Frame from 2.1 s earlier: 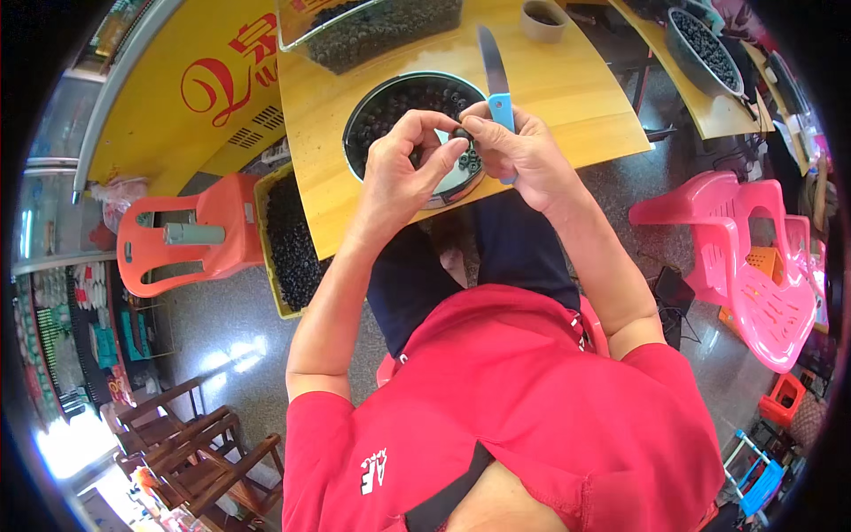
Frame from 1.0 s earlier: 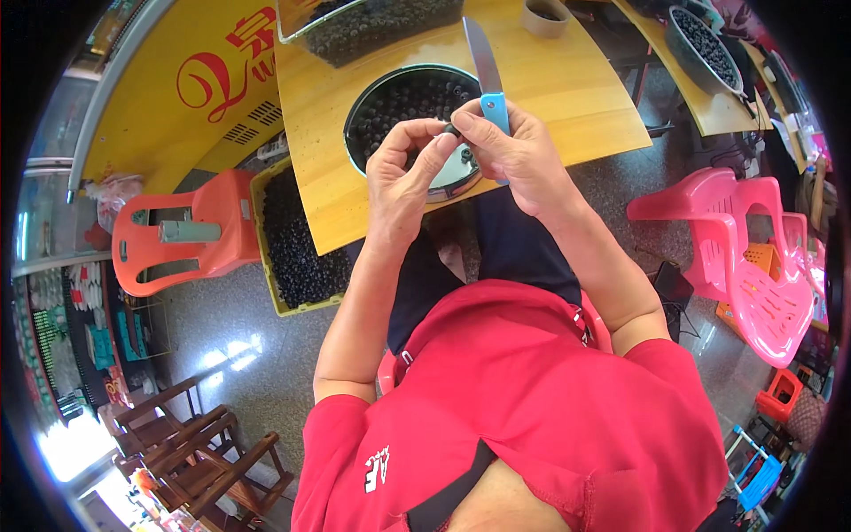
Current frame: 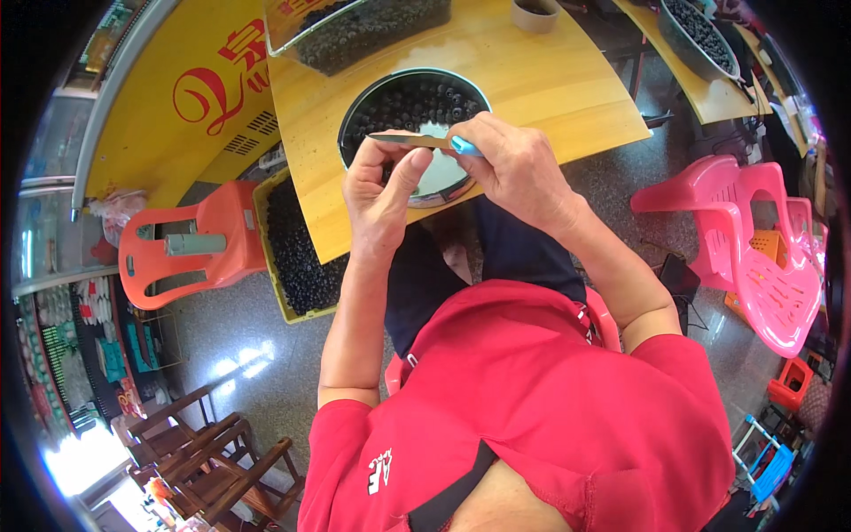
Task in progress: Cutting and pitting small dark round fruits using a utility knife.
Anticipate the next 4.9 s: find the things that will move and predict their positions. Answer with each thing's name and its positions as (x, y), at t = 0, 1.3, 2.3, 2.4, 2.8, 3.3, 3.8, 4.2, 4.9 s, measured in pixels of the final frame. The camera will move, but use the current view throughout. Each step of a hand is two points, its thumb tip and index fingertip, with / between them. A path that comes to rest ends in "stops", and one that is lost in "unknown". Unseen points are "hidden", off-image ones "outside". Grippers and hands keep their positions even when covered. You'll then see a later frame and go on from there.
blue-handled knife: (436, 142) (540, 88) (550, 103) (552, 103) (489, 104) (465, 107) stops
small dark round fruit: (424, 144) (247, 255) hidden hidden hidden hidden hidden hidden hidden
small dark round fruit: (387, 170) (261, 280) hidden hidden hidden hidden hidden hidden hidden
small dark round fruit: hidden hidden hidden hidden (453, 133) (429, 144) stops
left hand: (423, 154)/(415, 139) (238, 260)/(241, 256) (439, 155)/(452, 145) (437, 156)/(450, 146) (442, 153)/(446, 133) (430, 159)/(422, 147) (435, 156)/(435, 144) (434, 156)/(433, 140) (432, 159)/(431, 148)
right hand: (460, 150)/(458, 135) (526, 101)/(518, 115) (535, 112)/(526, 126) (537, 112)/(528, 127) (470, 127)/(464, 132) (443, 137)/(443, 144) (443, 136)/(441, 140) (449, 131)/(446, 138) (447, 134)/(443, 146)

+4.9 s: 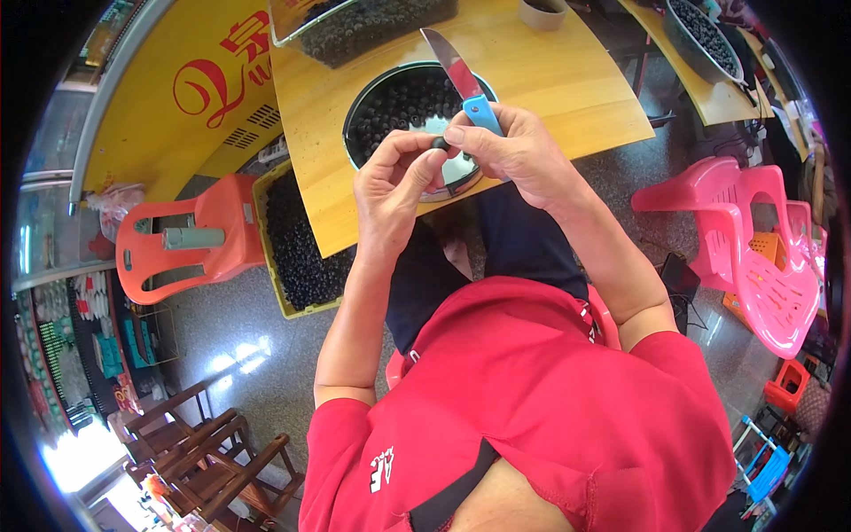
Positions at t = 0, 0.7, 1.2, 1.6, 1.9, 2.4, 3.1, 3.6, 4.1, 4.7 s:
blue-handled knife: (473, 98) (436, 146) (438, 144) (437, 142) (437, 141) (435, 141) (463, 107) (438, 145) (455, 114) (445, 123)
left hand: (441, 153)/(439, 142) (425, 148)/(424, 133) (428, 146)/(427, 135) (425, 147)/(424, 140) (423, 150)/(422, 143) (421, 152)/(419, 146) (429, 155)/(428, 134) (422, 154)/(418, 139) (423, 156)/(421, 141) (426, 158)/(423, 144)
right hand: (456, 128)/(452, 139) (458, 155)/(460, 137) (459, 153)/(463, 136) (460, 151)/(463, 136) (456, 150)/(463, 137) (455, 150)/(457, 138) (445, 138)/(442, 147) (452, 155)/(452, 140) (445, 149)/(447, 141) (445, 150)/(453, 151)

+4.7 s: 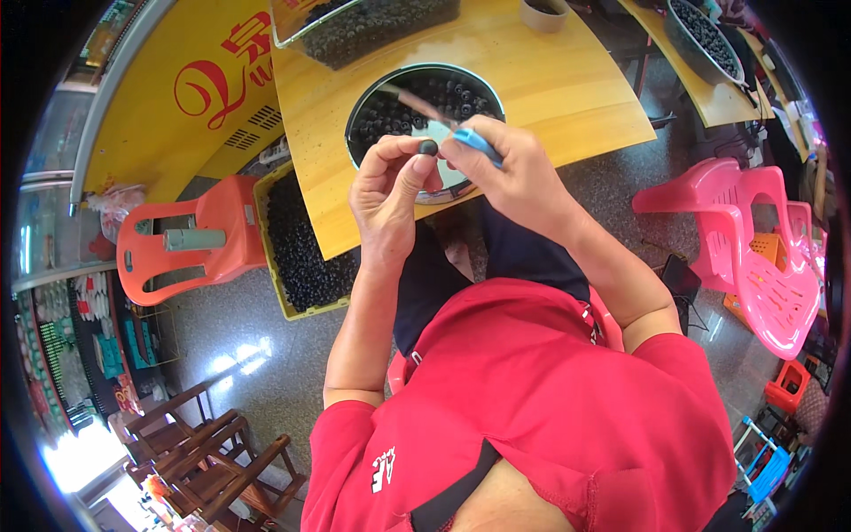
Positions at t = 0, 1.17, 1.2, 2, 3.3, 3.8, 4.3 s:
blue-handled knife: (448, 125) (535, 95) (538, 94) (502, 89) (488, 97) (450, 137) (445, 140)
small dark round fruit: hidden hidden hidden (464, 125) (448, 141) (436, 139) (427, 142)
left hand: (428, 160)/(426, 146) (450, 117)/(444, 122) (462, 125)/(450, 128) (463, 130)/(460, 126) (450, 154)/(441, 138) (429, 152)/(425, 137) (423, 153)/(419, 141)
right hand: (448, 152)/(456, 153) (532, 107)/(539, 114) (532, 108)/(540, 115) (481, 115)/(472, 119) (469, 127)/(456, 128) (469, 144)/(473, 133) (466, 148)/(467, 132)

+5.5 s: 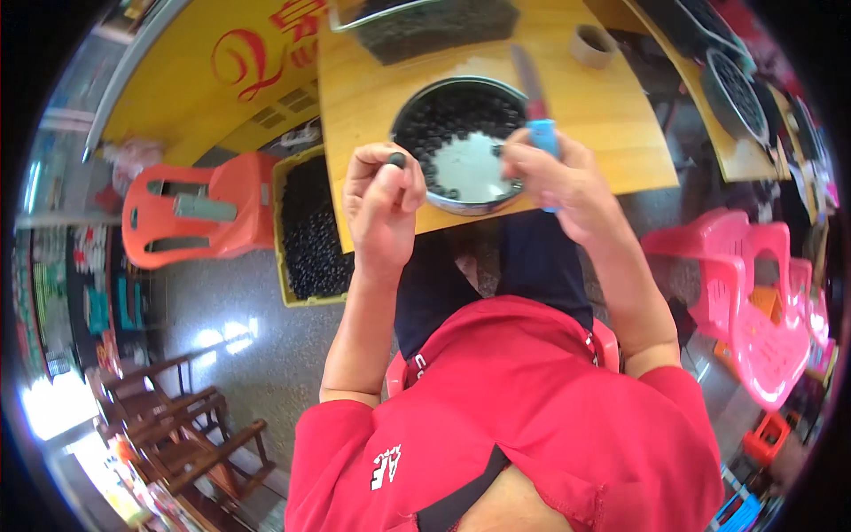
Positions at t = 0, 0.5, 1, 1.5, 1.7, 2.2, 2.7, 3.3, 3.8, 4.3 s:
blue-handled knife: (540, 121) (593, 124) (602, 128) (604, 132) (560, 121) (529, 103) (519, 103) (489, 141) (492, 142) (499, 132)
small dark round fruit: hidden hidden hidden (504, 148) (511, 147) (483, 135) (481, 141) (479, 135) (481, 135) (489, 158)
left hand: (394, 172)/(395, 156) (301, 237)/(305, 231) (381, 168)/(389, 151) (496, 156)/(505, 140) (508, 161)/(507, 148) (484, 146)/(481, 126) (481, 154)/(481, 139) (471, 144)/(477, 138) (476, 144)/(474, 141) (484, 166)/(485, 153)
right hand: (518, 146)/(512, 157) (580, 139)/(569, 142) (588, 137)/(578, 140) (587, 146)/(577, 146) (538, 139)/(533, 137) (502, 132)/(496, 127) (497, 135)/(493, 141) (502, 157)/(505, 138) (509, 159)/(510, 139) (506, 146)/(511, 138)

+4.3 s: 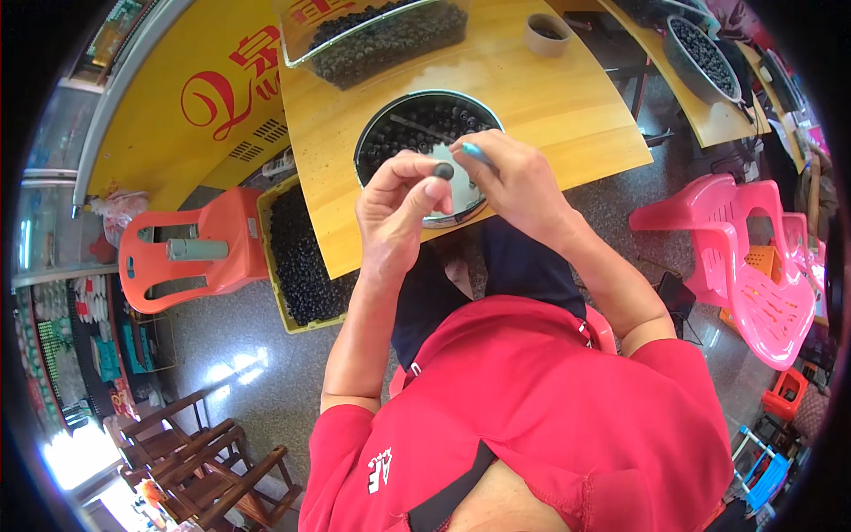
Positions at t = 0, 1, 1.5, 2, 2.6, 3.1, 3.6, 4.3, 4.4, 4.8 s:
blue-handled knife: (452, 142) (522, 103) (514, 112) (479, 108) (479, 107) (470, 114) (441, 164) (443, 158) (441, 154) (462, 124)
small dark round fruit: hidden hidden hidden (450, 147) (441, 146) (438, 160) (433, 153) (428, 164) stops
left hand: (438, 181)/(439, 168) (390, 127)/(396, 130) (433, 150)/(423, 141) (457, 156)/(449, 144) (446, 156)/(437, 145) (438, 169)/(434, 156) (427, 167)/(424, 150) (426, 172)/(425, 161) (426, 174)/(425, 163) (434, 179)/(429, 160)
right hand: (461, 156)/(465, 146) (504, 116)/(501, 138) (498, 125)/(494, 141) (456, 134)/(457, 142) (455, 132)/(453, 137) (450, 145)/(454, 157) (462, 172)/(461, 153) (463, 167)/(464, 153) (463, 165)/(465, 152) (444, 162)/(450, 162)

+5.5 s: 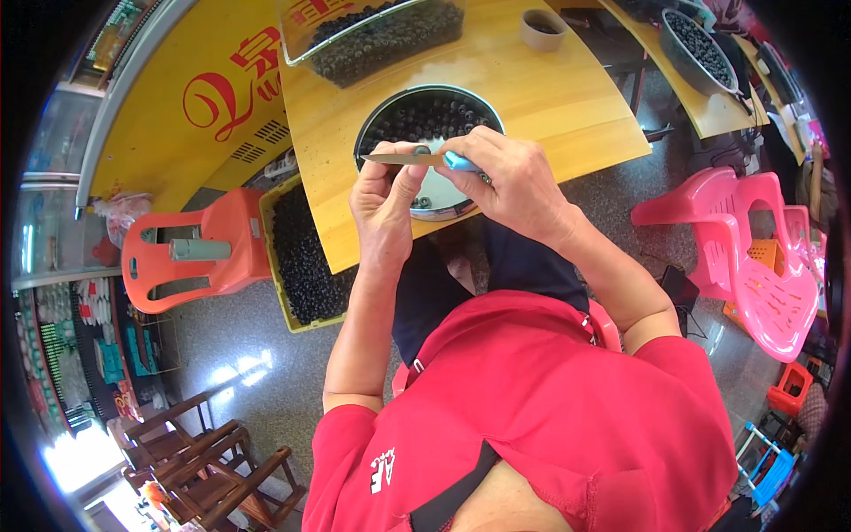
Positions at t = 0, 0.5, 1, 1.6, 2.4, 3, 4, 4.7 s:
blue-handled knife: (433, 160) (435, 156) (447, 140) (461, 122) (546, 108) (543, 117) (518, 115) (489, 117)
small dark round fruit: (422, 150) (423, 152) (439, 167) (431, 163) hidden hidden hidden hidden
left hand: (419, 162)/(417, 149) (423, 163)/(422, 149) (433, 171)/(430, 160) (433, 176)/(427, 158) (285, 265)/(286, 263) (402, 172)/(396, 166) (451, 159)/(448, 149) (461, 169)/(455, 148)
right hand: (451, 168)/(453, 150) (456, 163)/(457, 146) (462, 151)/(465, 139) (439, 144)/(437, 156) (530, 116)/(526, 132) (528, 127)/(521, 143) (504, 130)/(494, 141) (465, 140)/(462, 144)

